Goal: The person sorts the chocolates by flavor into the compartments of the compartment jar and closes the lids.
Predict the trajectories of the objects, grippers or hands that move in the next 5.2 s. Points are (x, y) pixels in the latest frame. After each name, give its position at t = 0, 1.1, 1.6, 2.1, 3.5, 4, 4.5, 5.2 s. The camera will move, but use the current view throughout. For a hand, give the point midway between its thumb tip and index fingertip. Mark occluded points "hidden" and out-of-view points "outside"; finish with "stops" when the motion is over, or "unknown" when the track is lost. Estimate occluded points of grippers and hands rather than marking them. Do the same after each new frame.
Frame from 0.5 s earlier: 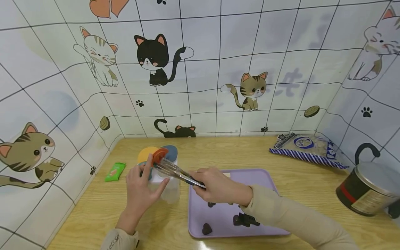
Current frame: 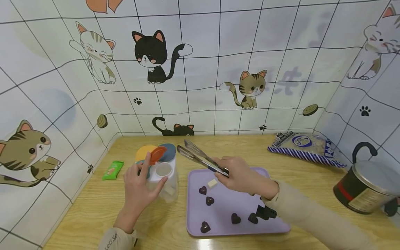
metal tongs: (202, 159) (236, 184) (233, 185) (236, 185) (188, 169) (181, 173) (180, 173) (184, 173)
white chocolate piece: (225, 174) (225, 174) (224, 172) (224, 172) (171, 158) (162, 162) (162, 163) hidden
right hand: (215, 167) (245, 196) (244, 194) (245, 195) (204, 178) (195, 180) (194, 180) (198, 180)

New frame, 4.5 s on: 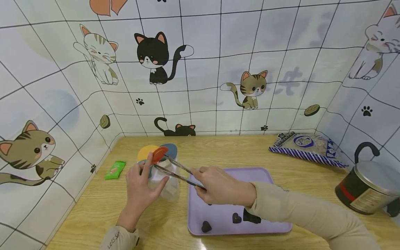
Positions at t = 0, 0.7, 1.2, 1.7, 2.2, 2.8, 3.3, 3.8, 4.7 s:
metal tongs: (181, 172) (185, 172) (217, 161) (236, 183) (230, 192) (224, 193) (229, 189) (230, 188) (218, 174)
white chocolate piece: (214, 183) (214, 183) (214, 183) (214, 183) (214, 183) (214, 182) (217, 179) (217, 176) (202, 186)
right hand: (195, 179) (199, 179) (228, 169) (245, 189) (239, 199) (235, 200) (238, 196) (239, 194) (227, 182)

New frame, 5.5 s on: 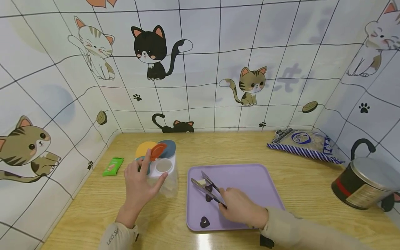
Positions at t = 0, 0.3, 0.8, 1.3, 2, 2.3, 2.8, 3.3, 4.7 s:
metal tongs: (212, 192) (212, 192) (212, 181) (200, 162) (177, 170) (178, 170) (218, 171) (281, 173) (302, 197)
white chocolate piece: (201, 183) (201, 182) (200, 171) (185, 150) (162, 160) hidden hidden hidden hidden
right hand: (223, 198) (222, 198) (223, 187) (210, 171) (191, 178) (193, 177) (229, 180) (289, 180) (293, 176)

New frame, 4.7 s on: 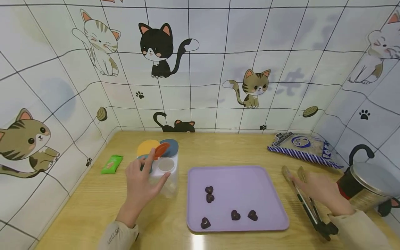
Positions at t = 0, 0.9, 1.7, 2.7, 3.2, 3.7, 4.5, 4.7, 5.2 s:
left hand: (164, 162) (164, 161) (163, 166) (164, 169) (174, 164) (170, 170) (168, 170) (167, 170) (165, 162)
right hand: (295, 179) (161, 148) (170, 166) (171, 165) (168, 148) (174, 155) (176, 170) (177, 168) (172, 148)

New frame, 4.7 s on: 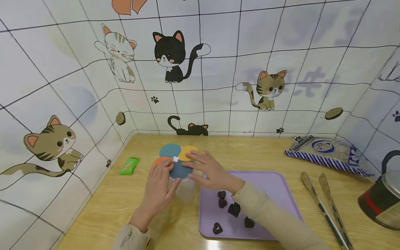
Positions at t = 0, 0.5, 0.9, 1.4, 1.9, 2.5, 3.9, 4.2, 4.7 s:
metal tongs: (326, 210) (326, 210) (326, 210) (326, 210) (327, 208) (298, 185) (241, 212) (242, 203) (211, 179)
dark heart-shaped chocolate: (223, 203) (223, 203) (223, 203) (223, 203) (223, 203) (223, 203) (219, 198) (219, 186) (186, 163)
left hand: (179, 172) (177, 165) stops
right hand: (188, 171) (184, 151) (183, 149) (265, 174) (327, 212) (303, 193) (249, 221) (249, 211) (222, 186)

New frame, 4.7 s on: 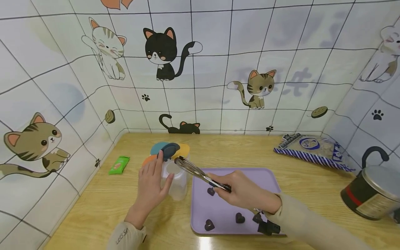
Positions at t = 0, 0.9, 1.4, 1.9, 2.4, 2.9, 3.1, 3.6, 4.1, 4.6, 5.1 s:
metal tongs: (203, 176) (227, 181) (231, 199) (229, 200) (235, 190) (206, 175) (202, 175) (198, 172) (218, 182) (234, 223) (234, 226)
dark heart-shaped chocolate: (211, 191) (211, 191) (211, 191) (212, 188) (212, 173) (180, 160) (175, 160) hidden hidden hidden hidden
dark heart-shaped chocolate: (178, 161) (178, 188) (178, 188) (178, 188) (178, 188) (178, 188) (178, 188) hidden hidden hidden hidden
dark heart-shaped chocolate: (209, 225) (209, 225) (209, 225) (209, 225) (209, 225) (209, 225) (209, 225) (209, 225) (209, 225) (209, 225) (210, 216)
right hand: (214, 183) (234, 188) (239, 205) (236, 207) (237, 194) (212, 181) (207, 181) (205, 179) (222, 189) (241, 228) (243, 233)

